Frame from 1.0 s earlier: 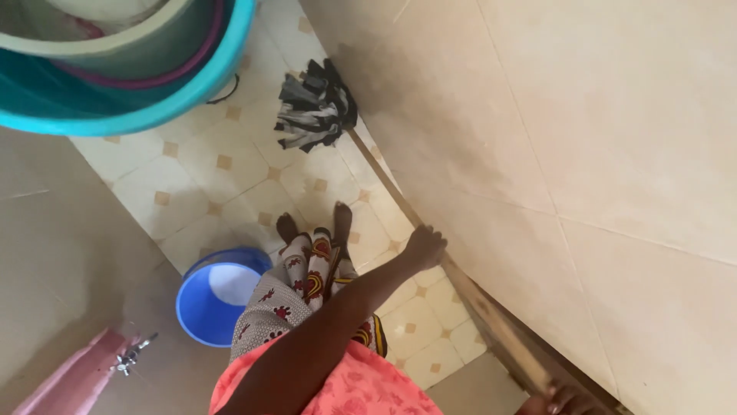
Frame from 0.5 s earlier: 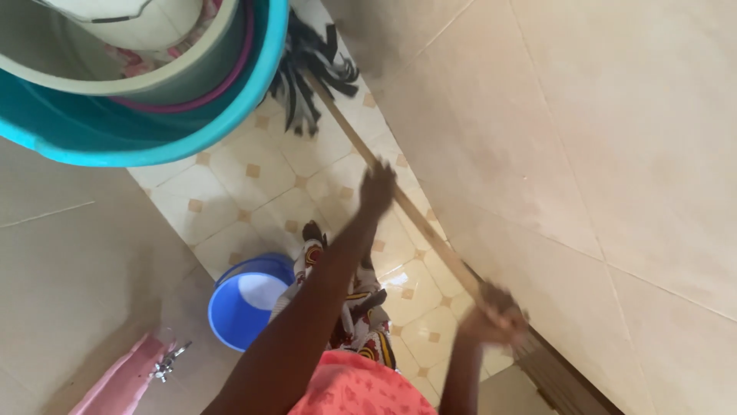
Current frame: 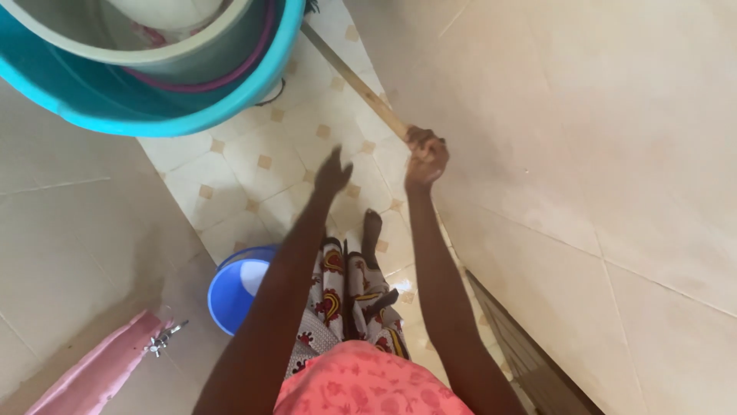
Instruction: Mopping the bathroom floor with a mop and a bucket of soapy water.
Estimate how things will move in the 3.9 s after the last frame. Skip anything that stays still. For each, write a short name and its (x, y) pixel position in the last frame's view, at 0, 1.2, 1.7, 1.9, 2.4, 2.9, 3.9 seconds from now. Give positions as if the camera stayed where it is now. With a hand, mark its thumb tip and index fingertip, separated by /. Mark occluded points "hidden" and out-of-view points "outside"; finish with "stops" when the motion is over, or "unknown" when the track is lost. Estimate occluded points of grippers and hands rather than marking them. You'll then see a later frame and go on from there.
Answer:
wooden-handled mop with black and grey strands: (351, 76) (386, 273) (235, 292) (192, 308) (205, 311) (305, 283) (244, 317)
left hand: (352, 164)/(338, 143) (446, 292)/(448, 277) (307, 280)/(299, 273) (267, 276)/(253, 267) (299, 267)/(276, 259) (392, 230)/(377, 222) (308, 281)/(299, 274)
right hand: (440, 143)/(429, 155) outside (423, 368)/(409, 376) (336, 364)/(325, 372) (345, 389)/(354, 396) outside (392, 385)/(387, 391)

